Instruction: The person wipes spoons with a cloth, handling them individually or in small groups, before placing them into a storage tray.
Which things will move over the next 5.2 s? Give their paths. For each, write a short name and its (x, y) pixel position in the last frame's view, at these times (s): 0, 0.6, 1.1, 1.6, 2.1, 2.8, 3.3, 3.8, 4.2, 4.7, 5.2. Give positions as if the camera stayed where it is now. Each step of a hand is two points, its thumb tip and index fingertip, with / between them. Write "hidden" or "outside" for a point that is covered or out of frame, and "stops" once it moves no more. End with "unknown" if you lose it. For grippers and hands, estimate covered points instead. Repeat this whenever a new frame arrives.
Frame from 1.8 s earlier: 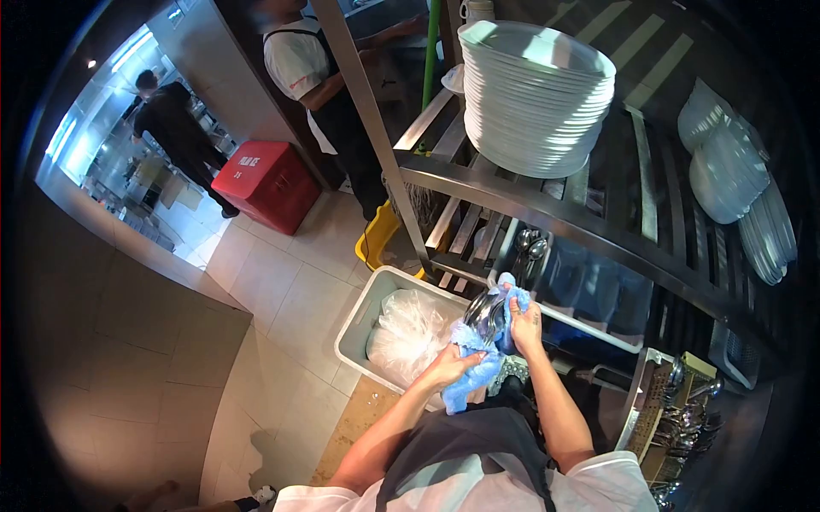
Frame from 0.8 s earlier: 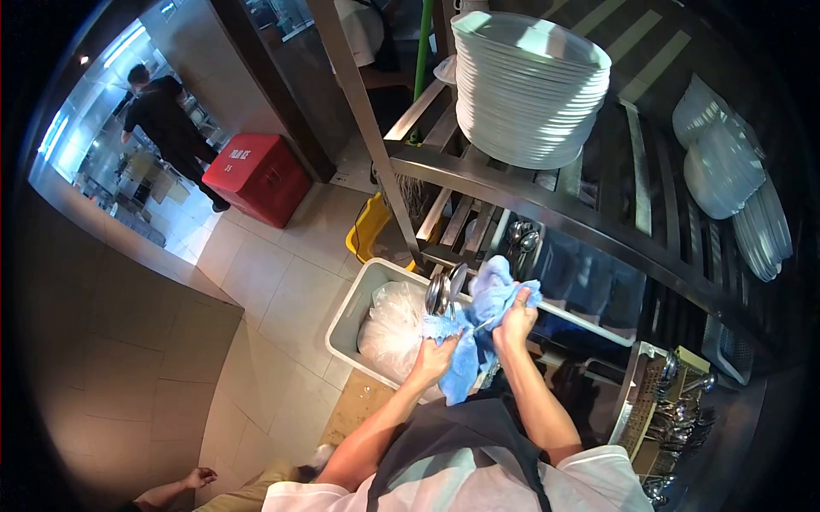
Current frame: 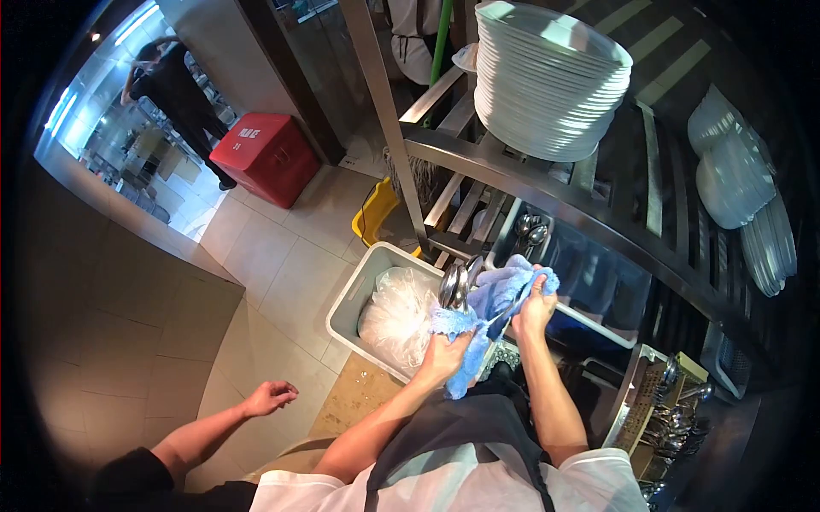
blue cloth: (487, 314) (466, 346) (477, 342) (472, 348) (464, 345) (452, 354) (455, 335) (460, 336) (457, 331) (461, 334) (471, 345)
bunch of metal spoons: (457, 284) (448, 299) (460, 308) (476, 305) (457, 307) (431, 305) (423, 306) (438, 305) (436, 303) (448, 292) (462, 300)
metal spoon: (497, 317) (500, 291) hidden hidden hidden hidden hidden hidden hidden hidden hidden
metal spoon: hidden hidden hidden hidden (486, 338) (471, 348) (483, 331) (507, 288) (475, 334) (506, 292) hidden
left hand: (472, 329)/(474, 331) (459, 337)/(462, 338) (457, 342)/(461, 340) (477, 352)/(478, 339) (460, 357)/(461, 352) (436, 351)/(439, 350) (439, 349)/(445, 349) (455, 345)/(458, 337) (450, 345)/(453, 341) (462, 329)/(466, 330) (458, 333)/(463, 331)
right hand: (541, 274)/(534, 266) (477, 322)/(470, 323) (509, 291)/(490, 299) (498, 301)/(497, 290) (514, 308)/(516, 297) (508, 321)/(509, 318) (507, 308)/(505, 296) (499, 294)/(488, 289) (507, 286)/(498, 278) (477, 317)/(474, 316) (509, 298)/(487, 300)

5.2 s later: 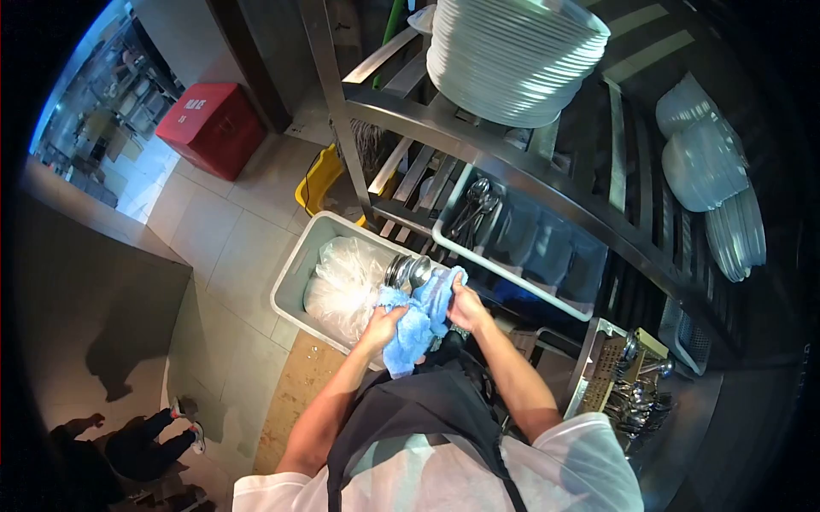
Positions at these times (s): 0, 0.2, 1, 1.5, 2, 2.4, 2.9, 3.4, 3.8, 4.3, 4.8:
blue cloth: (419, 320) (410, 318) (421, 288) (424, 299) (431, 304) (412, 325) (421, 311) (428, 298) (428, 324) (426, 299) (418, 308)
bunch of metal spoons: (407, 273) (413, 272) (381, 265) (385, 265) (409, 271) (417, 274) (417, 271) (411, 262) (400, 252) (407, 264) (407, 261)
metal spoon: hidden hidden (471, 251) (437, 286) (483, 215) hidden hidden hidden hidden hidden hidden
metal spoon: hidden hidden hidden hidden hidden hidden (438, 287) (438, 298) (431, 301) (440, 299) (458, 268)
right hand: (458, 270)/(435, 272) (441, 267)/(432, 255) (459, 253)/(455, 247) (463, 257)/(453, 252) (466, 239)/(450, 244) (433, 266)/(426, 256) (461, 255)/(455, 241) (467, 264)/(470, 250) (474, 272)/(468, 268) (486, 249)/(477, 239) (441, 287)/(432, 286)

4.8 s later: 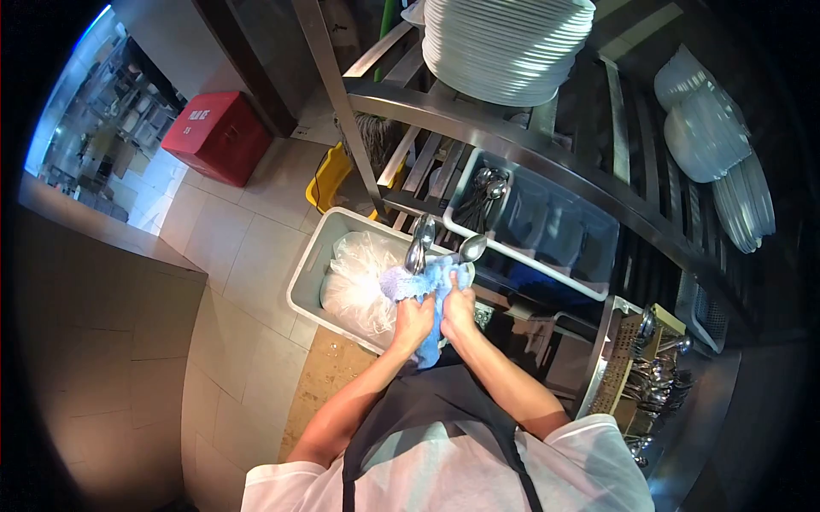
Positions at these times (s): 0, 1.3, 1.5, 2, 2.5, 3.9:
blue cloth: (432, 292) (442, 302) (445, 278) (446, 277) (447, 286) (339, 385)
bunch of metal spoons: (419, 246) (423, 250) (427, 247) (424, 251) (431, 260) (281, 396)
metal spoon: hidden (450, 281) (495, 230) (494, 212) (493, 199) hidden
left hand: (430, 296)/(429, 294) (419, 292)/(422, 293) (431, 285)/(434, 283) (431, 289)/(434, 287) (429, 292)/(429, 293) (295, 425)/(294, 407)
right hand: (454, 270)/(445, 270) (486, 252)/(482, 248) (485, 238)/(476, 234) (479, 236)/(471, 234) (482, 227)/(468, 233) (477, 199)/(484, 198)

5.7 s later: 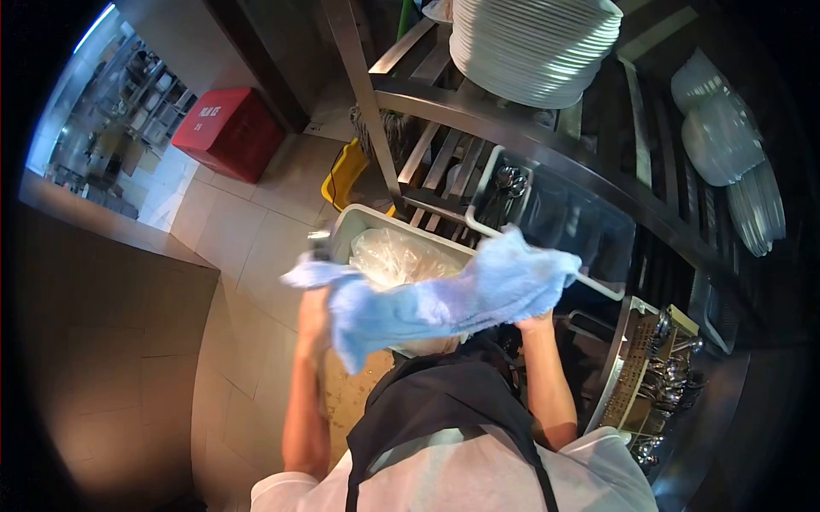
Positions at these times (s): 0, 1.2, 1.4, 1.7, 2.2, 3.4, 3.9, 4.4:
blue cloth: (436, 301) (483, 258) (466, 266) (466, 271) (474, 286) (448, 288) (453, 275) (469, 284)
bunch of metal spoons: (318, 243) (428, 261) (431, 268) (432, 256) (452, 266) (418, 254) (425, 258) (451, 249)
left hand: (323, 284)/(333, 275) (441, 302)/(445, 297) (446, 306)/(448, 299) (445, 295)/(449, 287) (449, 294)/(456, 299) (411, 298)/(415, 296) (437, 298)/(441, 309) (454, 289)/(456, 296)
right hand: (516, 264)/(506, 243) (497, 234)/(498, 222) (490, 235)/(490, 223) (491, 240)/(478, 239) (499, 224)/(487, 225) (491, 275)/(481, 267) (485, 230)/(464, 227) (478, 251)/(481, 244)

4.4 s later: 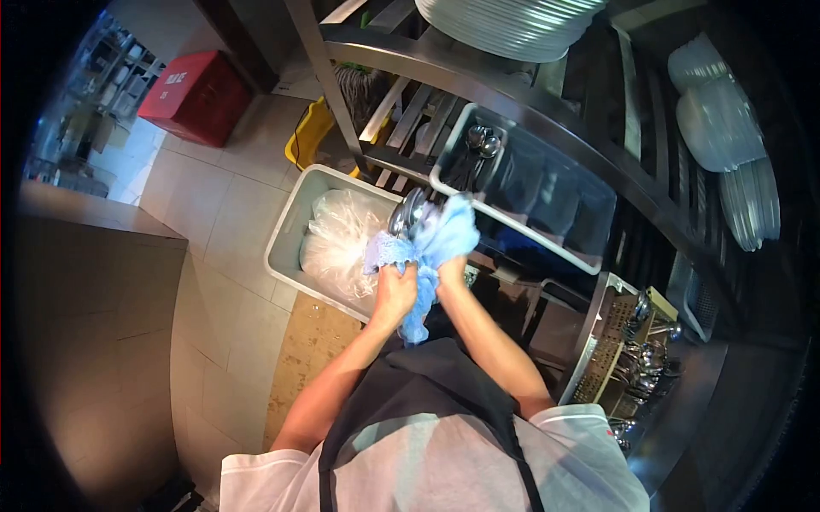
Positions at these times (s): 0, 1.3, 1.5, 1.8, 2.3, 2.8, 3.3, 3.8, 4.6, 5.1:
blue cloth: (428, 253) (417, 267) (424, 248) (428, 244) (435, 260) (420, 265) (432, 247) (426, 245) (415, 253) (436, 258)
bunch of metal spoons: (409, 214) (383, 203) (393, 216) (400, 204) (405, 227) (433, 230) (391, 216) (401, 226) (408, 211) (415, 238)
metal spoon: hidden hidden hidden hidden hidden hidden (436, 233) (430, 245) (469, 193) hidden
left hand: (410, 259)/(413, 266) (388, 255)/(390, 249) (406, 257)/(407, 253) (410, 253)/(412, 251) (406, 257)/(413, 262) (420, 258)/(429, 255) (387, 262)/(393, 258) (399, 269)/(403, 262) (410, 258)/(413, 251) (404, 264)/(407, 272)
right hand: (439, 217)/(443, 209) (470, 202)/(468, 201) (469, 205)/(462, 199) (473, 190)/(470, 183) (472, 195)/(450, 202) (457, 222)/(438, 213) (517, 203)/(480, 191) (473, 190)/(477, 182) (459, 196)/(449, 192) (470, 189)/(458, 196)

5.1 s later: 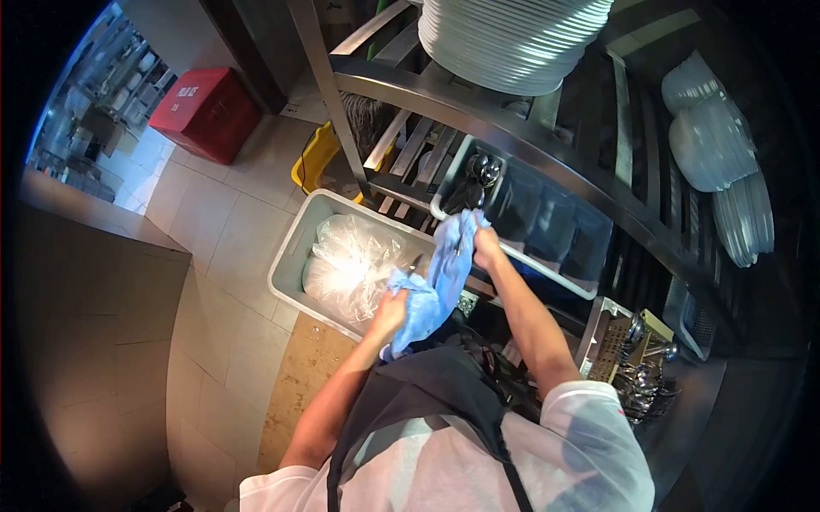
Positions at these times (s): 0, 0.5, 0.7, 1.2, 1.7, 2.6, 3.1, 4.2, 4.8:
blue cloth: (434, 284) (401, 282) (403, 280) (405, 270) (413, 275) (435, 291) (398, 280) (339, 365) (307, 465)
bunch of metal spoons: (415, 264) (403, 260) (397, 258) (379, 252) (397, 240) (399, 260) hidden (355, 370) (315, 461)
metal spoon: hidden hidden hidden (425, 278) (464, 229) hidden hidden hidden hidden
left hand: (403, 288)/(406, 296) (400, 282)/(404, 290) (408, 285)/(410, 288) (374, 290)/(372, 290) (405, 278)/(405, 279) (403, 286)/(409, 289) (401, 305)/(399, 306) (309, 401)/(313, 404) (308, 496)/(312, 488)
right hand: (468, 217)/(457, 224) (416, 246)/(412, 251) (420, 241)/(421, 249) (451, 239)/(446, 235) (450, 229)/(448, 222) (474, 222)/(456, 227) (444, 246)/(444, 247) (386, 329)/(397, 313) (320, 433)/(316, 427)

